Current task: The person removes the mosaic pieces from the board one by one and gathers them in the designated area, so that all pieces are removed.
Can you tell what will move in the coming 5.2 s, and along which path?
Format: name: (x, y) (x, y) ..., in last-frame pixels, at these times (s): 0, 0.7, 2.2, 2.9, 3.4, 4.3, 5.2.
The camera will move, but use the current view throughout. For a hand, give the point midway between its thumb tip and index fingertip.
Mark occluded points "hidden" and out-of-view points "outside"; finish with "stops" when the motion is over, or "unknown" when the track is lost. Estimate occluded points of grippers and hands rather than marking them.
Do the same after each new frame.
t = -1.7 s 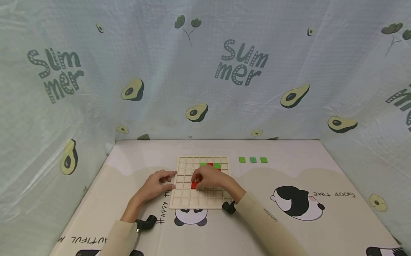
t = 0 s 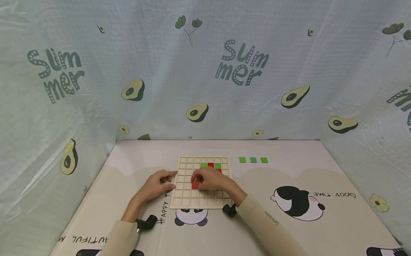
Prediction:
red square mosaic tile: (195, 186) (195, 185) (255, 162) (276, 159) stops
right hand: (192, 185) (192, 181) (253, 158) (274, 156) (272, 158) stops

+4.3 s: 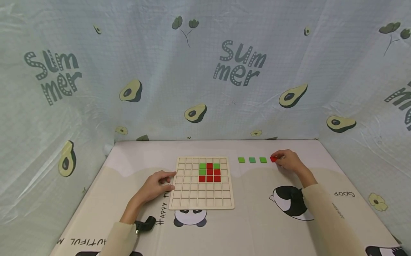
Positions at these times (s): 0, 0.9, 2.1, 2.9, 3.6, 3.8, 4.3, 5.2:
right hand: (271, 159) (271, 159) (260, 159) (230, 161) (210, 162) (206, 162) (200, 164) (199, 167)

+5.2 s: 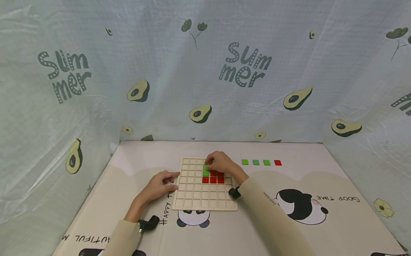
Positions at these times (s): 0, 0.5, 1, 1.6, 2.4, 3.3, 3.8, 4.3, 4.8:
green square mosaic tile: (205, 167) (206, 167) (206, 167) (206, 167) (208, 163) (235, 166) (248, 169) stops
right hand: (202, 167) (203, 166) (203, 166) (203, 167) (206, 164) (233, 167) (246, 169) stops

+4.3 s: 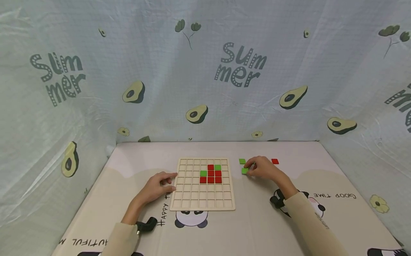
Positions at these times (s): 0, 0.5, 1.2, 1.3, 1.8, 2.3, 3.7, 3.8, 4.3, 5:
right hand: (244, 171) (243, 171) (242, 170) (242, 171) (247, 168) (241, 165) (200, 169) (199, 170) (199, 173) (199, 174)

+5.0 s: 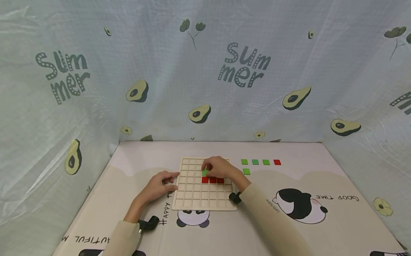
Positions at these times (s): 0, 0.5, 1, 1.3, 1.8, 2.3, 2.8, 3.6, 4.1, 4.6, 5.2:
green square mosaic tile: (205, 173) (205, 173) (205, 173) (206, 173) (209, 169) (220, 167) (238, 166) (257, 170) stops
right hand: (201, 174) (202, 172) (202, 170) (203, 169) (206, 165) (217, 163) (236, 163) (255, 166) (255, 168) (255, 169) (256, 172)

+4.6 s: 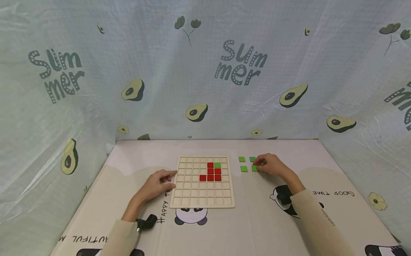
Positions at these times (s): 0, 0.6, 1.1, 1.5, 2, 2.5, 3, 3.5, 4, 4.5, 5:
right hand: (253, 167) (254, 169) (253, 169) (254, 169) (250, 166) (232, 166) (214, 168) (202, 174) (200, 177) stops

